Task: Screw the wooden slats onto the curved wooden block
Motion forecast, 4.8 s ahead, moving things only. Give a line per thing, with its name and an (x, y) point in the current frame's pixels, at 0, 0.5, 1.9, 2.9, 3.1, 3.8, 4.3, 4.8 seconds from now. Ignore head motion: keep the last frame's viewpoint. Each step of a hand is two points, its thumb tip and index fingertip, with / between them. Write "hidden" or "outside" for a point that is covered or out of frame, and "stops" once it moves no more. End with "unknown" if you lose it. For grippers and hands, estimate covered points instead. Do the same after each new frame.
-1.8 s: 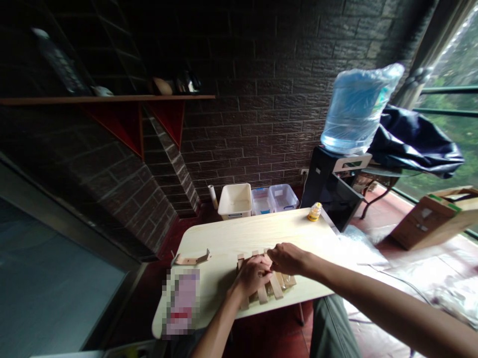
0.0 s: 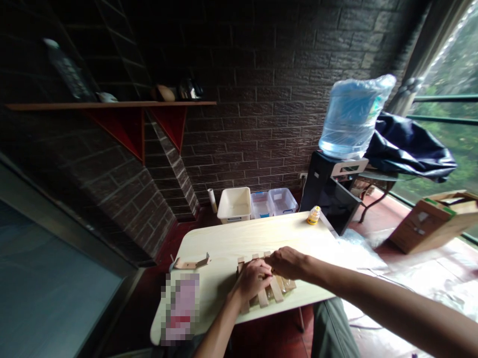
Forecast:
left hand: (270, 279)/(272, 280) (269, 279)/(272, 279) (268, 279)/(273, 279) (267, 280)/(270, 273) (266, 281)/(270, 271) (261, 279)/(269, 274) stops

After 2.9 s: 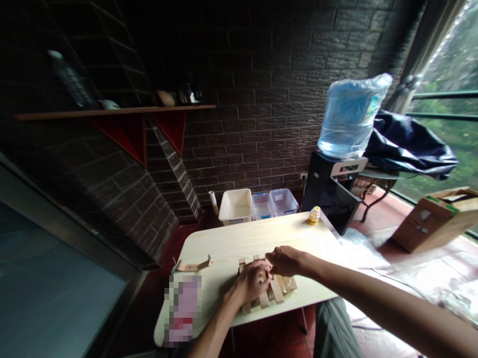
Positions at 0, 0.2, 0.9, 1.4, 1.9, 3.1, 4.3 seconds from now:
wooden slat and curved block assembly: (267, 283) (268, 283) (268, 284) (267, 285) (267, 285) (259, 281) (263, 265)
left hand: (267, 281)/(270, 274) (266, 282)/(270, 272) (261, 280)/(269, 275) (260, 281)/(269, 276) (260, 280)/(268, 275) (258, 276)/(266, 272) (257, 269)/(266, 259)

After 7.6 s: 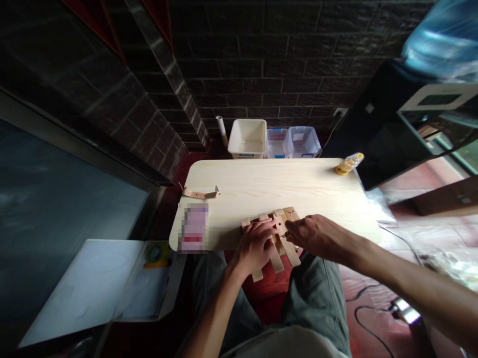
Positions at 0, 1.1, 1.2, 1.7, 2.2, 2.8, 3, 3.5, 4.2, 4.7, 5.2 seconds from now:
left hand: (269, 241)/(282, 235) (271, 245)/(282, 239) (270, 243)/(280, 237) (278, 221)/(278, 212) stops
right hand: (292, 236)/(294, 237) (290, 236)/(288, 230) (293, 237)/(288, 233) (296, 237)/(290, 234) (290, 235)/(288, 231) (291, 232)/(285, 232) (288, 234)/(290, 230) (292, 234)/(288, 233) (291, 235)/(283, 228) (290, 235)/(292, 229) (292, 236)/(285, 227)

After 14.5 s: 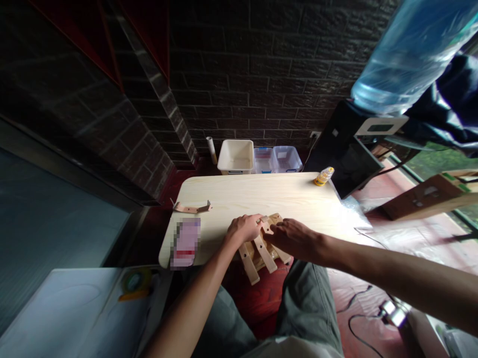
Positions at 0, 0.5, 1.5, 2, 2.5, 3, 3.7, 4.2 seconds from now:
right hand: (278, 238)/(269, 239) (275, 237)/(269, 242) (276, 239)/(273, 240) (274, 238)/(263, 232) (272, 242)/(268, 237) (279, 244)/(269, 237) (278, 244)/(270, 240) (281, 247)/(273, 245)

